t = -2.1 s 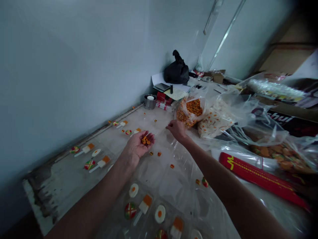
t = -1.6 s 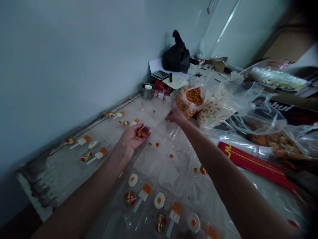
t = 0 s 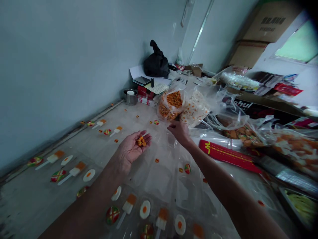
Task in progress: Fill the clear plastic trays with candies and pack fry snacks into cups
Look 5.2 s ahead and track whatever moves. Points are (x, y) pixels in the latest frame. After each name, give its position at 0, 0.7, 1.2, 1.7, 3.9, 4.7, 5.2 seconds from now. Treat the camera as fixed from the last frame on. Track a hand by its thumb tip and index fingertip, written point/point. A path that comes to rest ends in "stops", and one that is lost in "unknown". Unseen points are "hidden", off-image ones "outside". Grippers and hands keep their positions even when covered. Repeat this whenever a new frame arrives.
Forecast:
handful of small orange burger candies: (141, 141) (151, 150) (144, 201) outside hidden hidden outside
left hand: (141, 134)/(145, 132) (151, 141)/(157, 141) (148, 203)/(154, 181) outside outside outside outside
right hand: (169, 127)/(169, 128) (160, 138)/(158, 139) (203, 153)/(201, 152) (165, 221)/(163, 207) (8, 168)/(14, 166) outside (46, 179)/(51, 178)

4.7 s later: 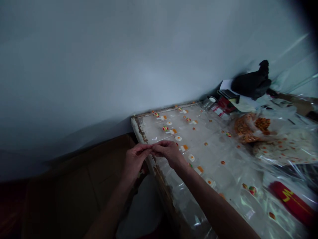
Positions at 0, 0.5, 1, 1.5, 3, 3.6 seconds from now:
handful of small orange burger candies: hidden (143, 142) (147, 141) hidden (172, 148) hidden
left hand: (153, 149)/(154, 147) (140, 136)/(146, 131) (148, 141)/(149, 131) (160, 132)/(159, 125) (176, 141)/(177, 137) (184, 136)/(191, 140)
right hand: (153, 146)/(152, 147) (163, 124)/(161, 125) (162, 124)/(162, 125) (173, 135)/(170, 133) (186, 162)/(183, 162) (187, 150)/(185, 151)

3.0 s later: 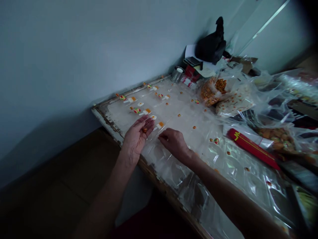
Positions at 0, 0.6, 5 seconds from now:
left hand: (146, 122)/(146, 117) (153, 115)/(161, 117) unknown
right hand: (162, 139)/(160, 140) (159, 127)/(158, 129) unknown

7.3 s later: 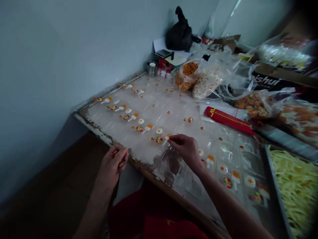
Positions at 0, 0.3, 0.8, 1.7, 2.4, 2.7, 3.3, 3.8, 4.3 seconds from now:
handful of small orange burger candies: (144, 153) (125, 151) (155, 152) (186, 154) (187, 170) (190, 178) (202, 169) (215, 176) hidden
small orange burger candy: (167, 137) hidden hidden hidden hidden (174, 148) stops
small orange burger candy: hidden hidden hidden hidden hidden hidden (211, 170) (226, 182) (261, 209)
left hand: (130, 150)/(125, 156) (136, 147)/(130, 151) (161, 146)/(159, 150) (194, 144)/(194, 148) (193, 160)/(195, 155) (198, 170)/(200, 166) (218, 176)/(211, 170) (230, 183)/(224, 178) (266, 209)/(258, 207)
right hand: (170, 141)/(169, 139) (180, 132)/(179, 130) (175, 152)/(171, 153) (205, 160)/(204, 158) (199, 167)/(195, 162) (198, 178)/(192, 174) (227, 186)/(222, 184) (231, 185)/(229, 182) (269, 215)/(263, 207)

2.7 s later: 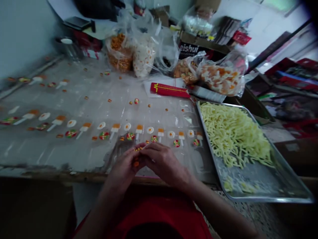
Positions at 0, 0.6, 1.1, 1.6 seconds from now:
handful of small orange burger candies: (137, 161) (146, 146) (158, 147) hidden
small orange burger candy: hidden (154, 144) (167, 147) (191, 154)
left hand: (142, 150)/(144, 145) (158, 146)/(156, 143) (168, 147)/(166, 145) (192, 152)/(191, 153)
right hand: (143, 158)/(137, 157) (173, 149)/(170, 149) (172, 147)/(170, 146) (195, 155)/(193, 151)

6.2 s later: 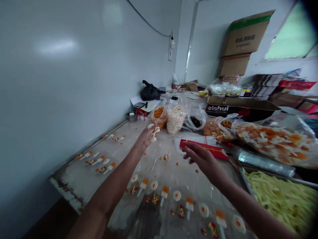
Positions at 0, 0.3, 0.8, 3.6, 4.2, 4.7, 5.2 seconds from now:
handful of fried egg candies: (154, 133) (125, 154) (109, 158) (116, 135) (121, 135) (121, 135) (127, 135)
fried egg candy: hidden hidden hidden hidden hidden (125, 131) (131, 130)
left hand: (156, 126)/(154, 131) (132, 148)/(131, 148) (117, 149)/(119, 151) (121, 131)/(120, 130) (123, 131)/(125, 132) (126, 131)/(125, 132) (133, 130)/(132, 131)
right hand: (186, 151)/(182, 147) (131, 149)/(135, 153) (117, 149)/(122, 149) (129, 119)/(131, 121) (137, 126)/(138, 126) (141, 124)/(142, 126) (131, 130)/(132, 130)

